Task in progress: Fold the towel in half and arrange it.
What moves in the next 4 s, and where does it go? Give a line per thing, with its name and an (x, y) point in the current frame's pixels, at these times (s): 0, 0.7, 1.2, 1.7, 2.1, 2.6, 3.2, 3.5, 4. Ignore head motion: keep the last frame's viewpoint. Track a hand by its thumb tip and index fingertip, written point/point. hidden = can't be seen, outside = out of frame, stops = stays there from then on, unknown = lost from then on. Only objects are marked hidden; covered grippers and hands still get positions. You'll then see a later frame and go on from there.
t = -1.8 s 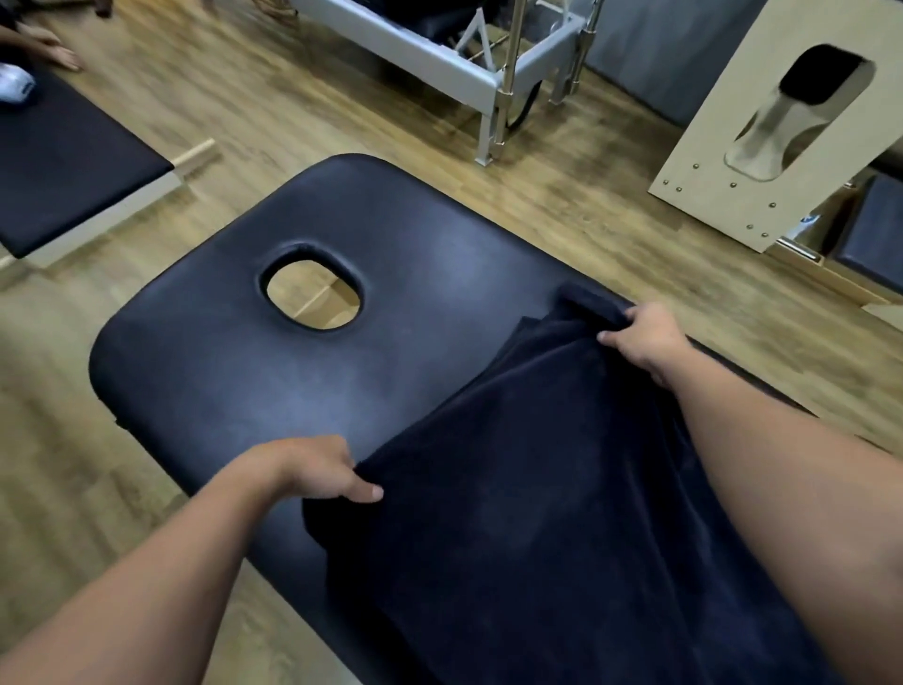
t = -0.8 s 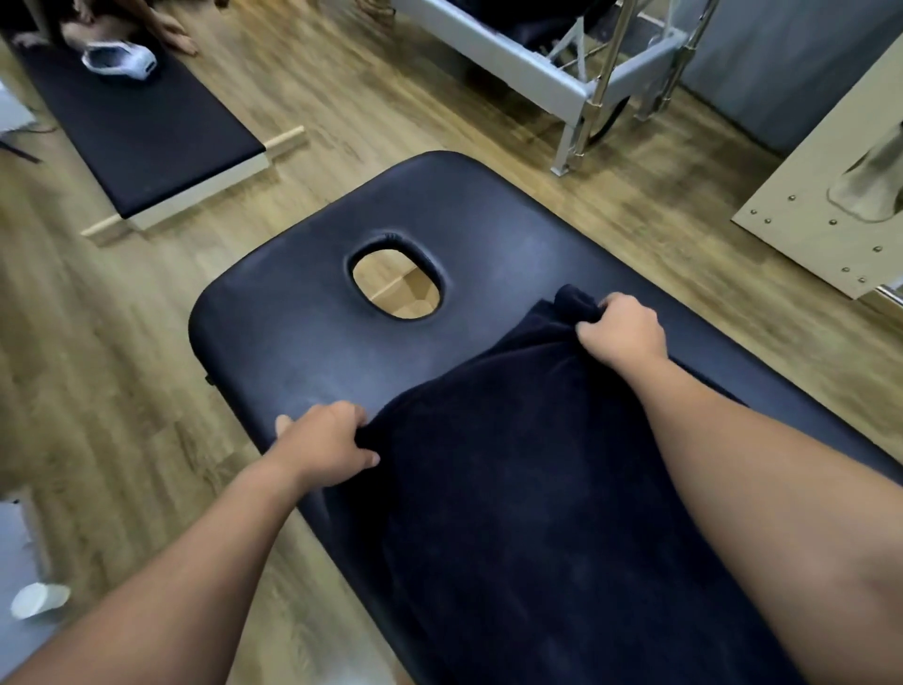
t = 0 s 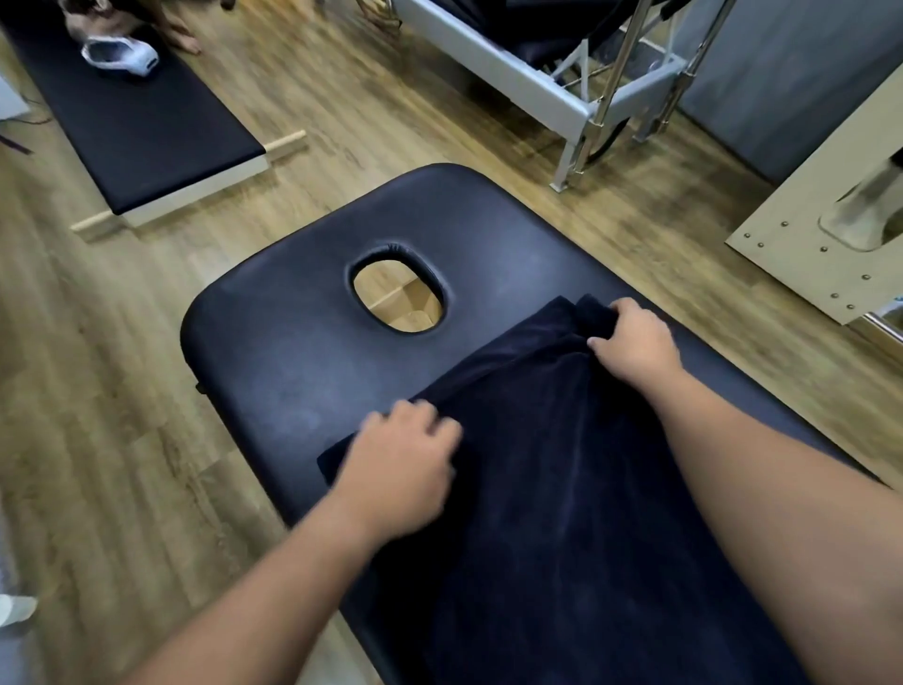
navy plush towel: (571, 508) (585, 502) (623, 546) (713, 634) (705, 674) outside outside outside outside
left hand: (444, 476)/(443, 424) (502, 542)/(510, 408) (507, 540)/(517, 409) (579, 488)/(592, 433) (574, 550)/(588, 443) outside outside outside outside
right hand: (590, 341)/(611, 315) (558, 355)/(583, 320) (626, 443)/(665, 404) (663, 593)/(731, 546) outside outside outside outside outside

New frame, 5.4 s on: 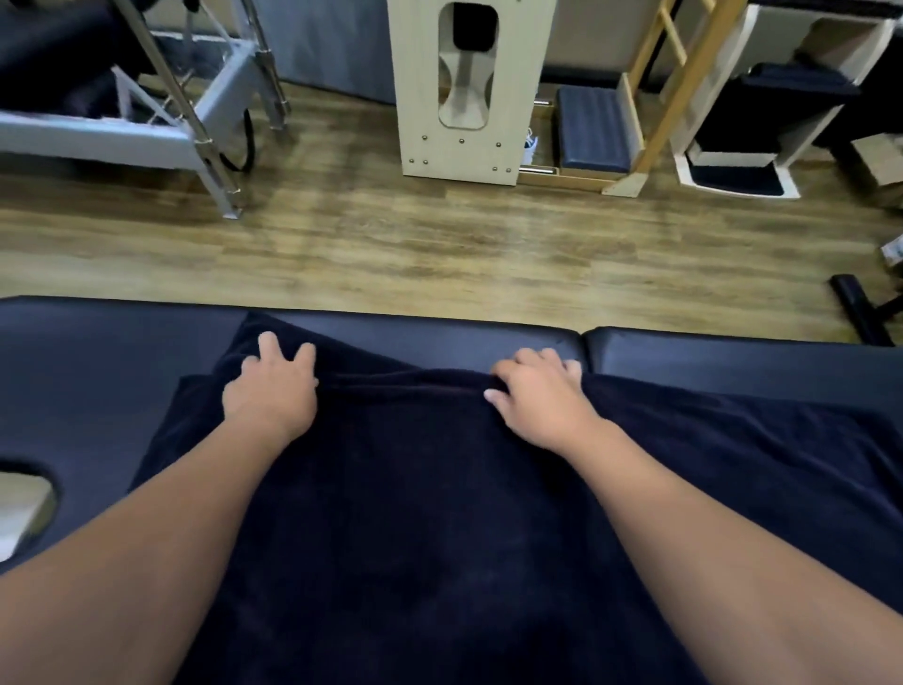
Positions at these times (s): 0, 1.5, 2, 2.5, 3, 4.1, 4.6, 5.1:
navy plush towel: (473, 516) (312, 551) (341, 617) (576, 660) outside (874, 672) (865, 678) outside
left hand: (309, 378)/(301, 362) (181, 540)/(106, 552) (132, 672)/(118, 662) outside outside outside outside outside
right hand: (489, 388)/(494, 378) (216, 421)/(152, 408) (245, 403)/(246, 416) (430, 414)/(411, 421) (618, 482)/(564, 502) outside outside outside/(888, 567)

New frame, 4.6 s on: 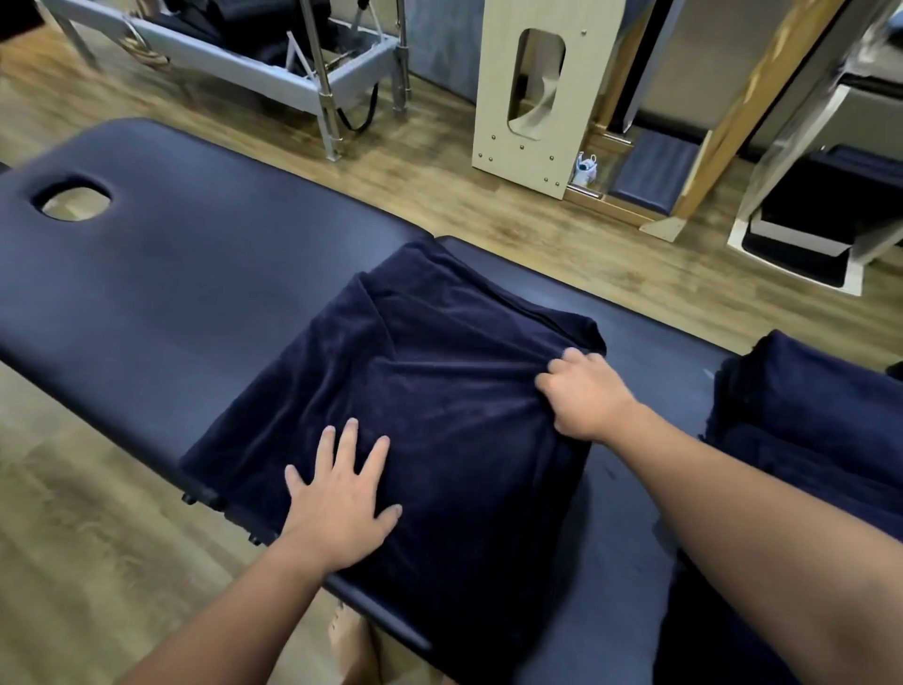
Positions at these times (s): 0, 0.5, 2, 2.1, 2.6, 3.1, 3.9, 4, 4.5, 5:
navy plush towel: (423, 431) (423, 438) (395, 402) (394, 399) (429, 397) (439, 401) (442, 394) (438, 388) (444, 366) (418, 378)
left hand: (402, 503)/(383, 434) (267, 494)/(275, 449) (277, 400)/(272, 341) (291, 417)/(307, 338) (372, 390)/(407, 288) (401, 366)/(426, 270) (400, 368)/(426, 275) (410, 345)/(425, 278) (421, 234)/(430, 223) (429, 312)/(453, 270)
right hand: (559, 408)/(547, 390) (497, 402)/(500, 401) (380, 258)/(376, 250) (400, 246)/(395, 242) (454, 306)/(469, 285) (531, 364)/(548, 339) (576, 361)/(578, 351) (574, 345)/(573, 336) (586, 307)/(594, 299) (449, 361)/(474, 327)

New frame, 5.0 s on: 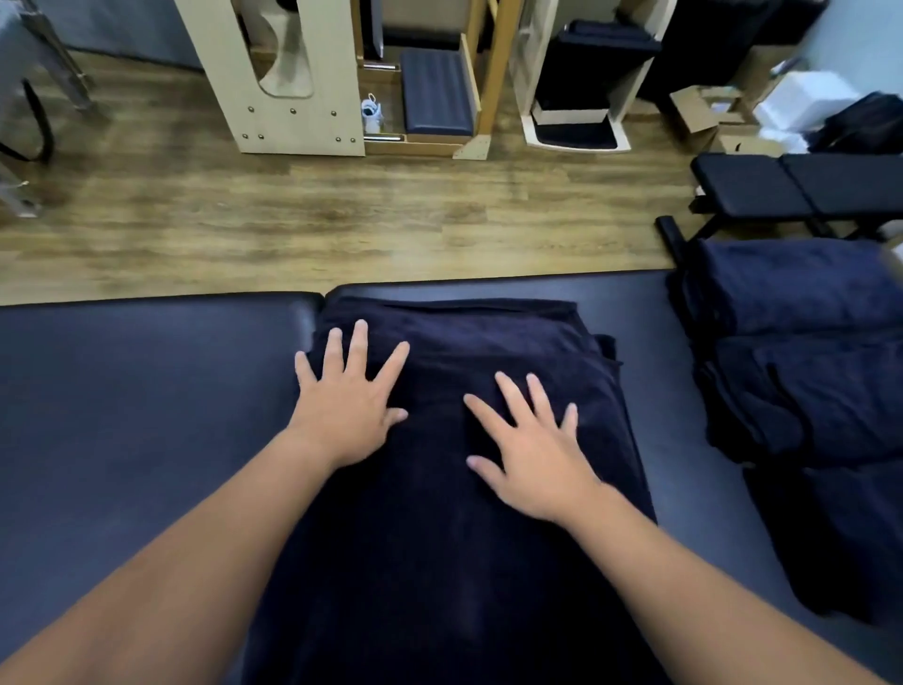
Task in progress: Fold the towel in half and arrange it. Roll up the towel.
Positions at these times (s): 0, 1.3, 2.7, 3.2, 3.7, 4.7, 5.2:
navy plush towel: (451, 494) (482, 574) (459, 378) (453, 377) (468, 383) (493, 501) (548, 681)
left hand: (403, 404)/(399, 339) outside (412, 371)/(401, 316) (374, 352)/(367, 310) (402, 388)/(364, 316) (402, 521)/(378, 426) (449, 662)/(464, 543)
right hand: (474, 453)/(472, 394) outside/(610, 644) (479, 383)/(498, 326) (500, 343)/(531, 303) (519, 386)/(574, 328) (579, 500)/(613, 420) outside/(725, 657)

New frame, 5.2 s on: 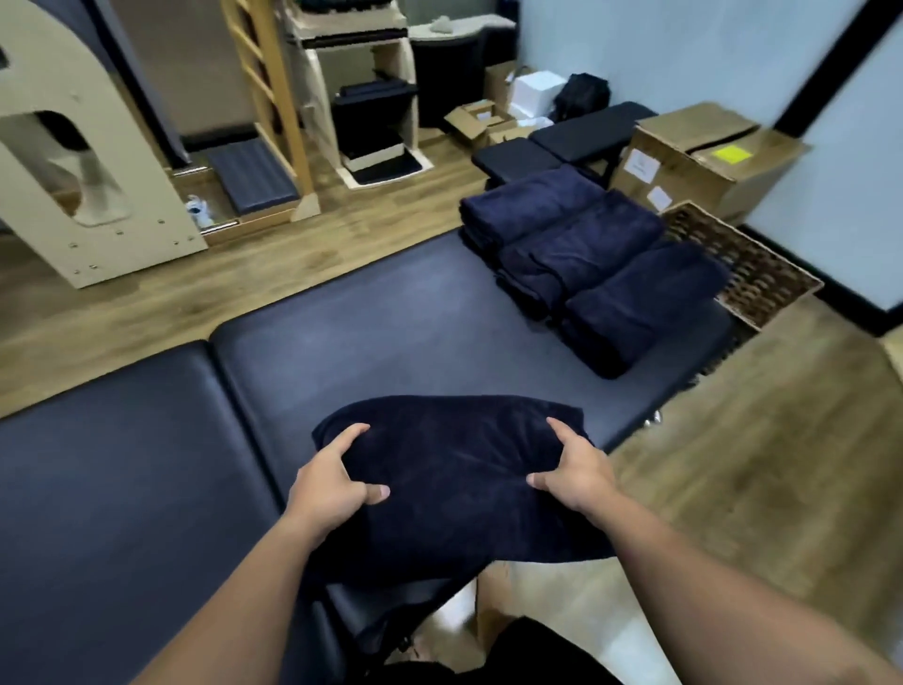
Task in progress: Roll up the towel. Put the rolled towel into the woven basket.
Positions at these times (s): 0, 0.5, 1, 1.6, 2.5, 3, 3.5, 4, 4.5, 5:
navy plush towel: (454, 480) (627, 540) (831, 563) outside (846, 286) (800, 238) (733, 199) (673, 224) (652, 250) (684, 255)
left hand: (384, 497)/(366, 427) (559, 517)/(560, 443) (772, 530)/(761, 459) (853, 431)/(836, 387) (824, 289)/(786, 260) (781, 236)/(746, 215) (726, 206)/(691, 183) (664, 236)/(643, 213) (640, 270)/(618, 250) (682, 276)/(658, 257)
right hand: (529, 478)/(552, 417) (709, 577)/(750, 524) outside outside (888, 278)/(870, 248) (832, 224)/(802, 205) (755, 186)/(740, 161) (684, 219)/(677, 191) (664, 244)/(658, 221) (700, 259)/(695, 229)

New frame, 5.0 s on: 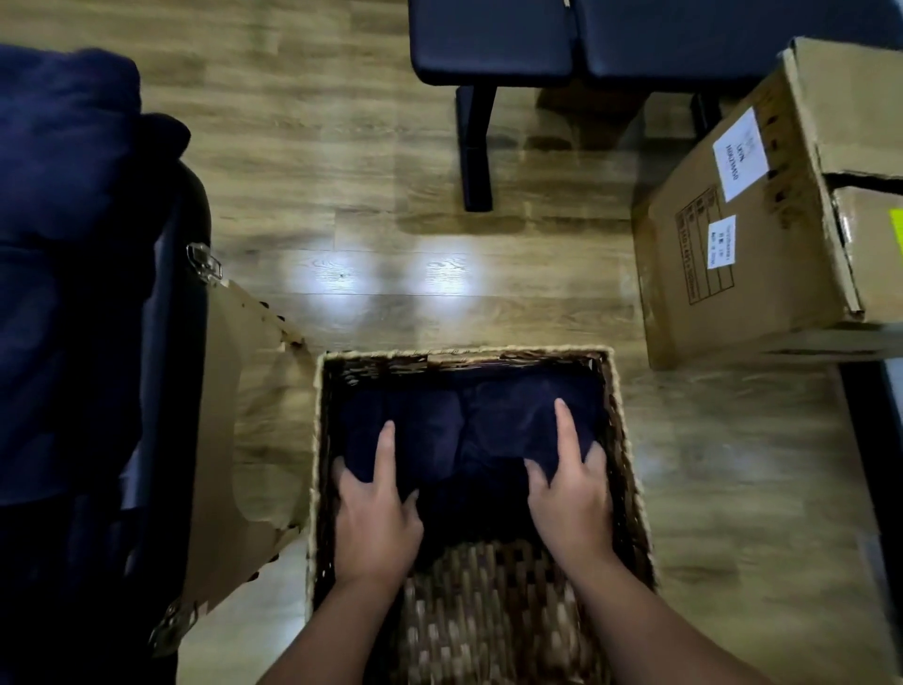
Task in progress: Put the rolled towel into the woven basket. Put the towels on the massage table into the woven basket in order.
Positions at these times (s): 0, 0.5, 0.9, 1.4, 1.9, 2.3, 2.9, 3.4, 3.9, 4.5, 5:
navy plush towel: (468, 445) (474, 447) (468, 455) (471, 458) (473, 470) (472, 504) stops
folded navy towel: (59, 593) (59, 593) (59, 593) (59, 593) (59, 593) (59, 593) (59, 593) (59, 593) (41, 506) (109, 527) (424, 532)
left hand: (417, 488)/(390, 419) (437, 485)/(384, 415) (438, 499)/(430, 422) (393, 568)/(400, 500) (419, 551)/(406, 494) (400, 581)/(385, 566) outside outside outside outside outside/(217, 681)
right hand: (523, 464)/(560, 399) (518, 460)/(555, 416) (497, 488)/(519, 427) (514, 545)/(520, 459) (509, 535)/(523, 467) (485, 607)/(510, 550) outside outside outside outside/(36, 678) outside/(609, 617)

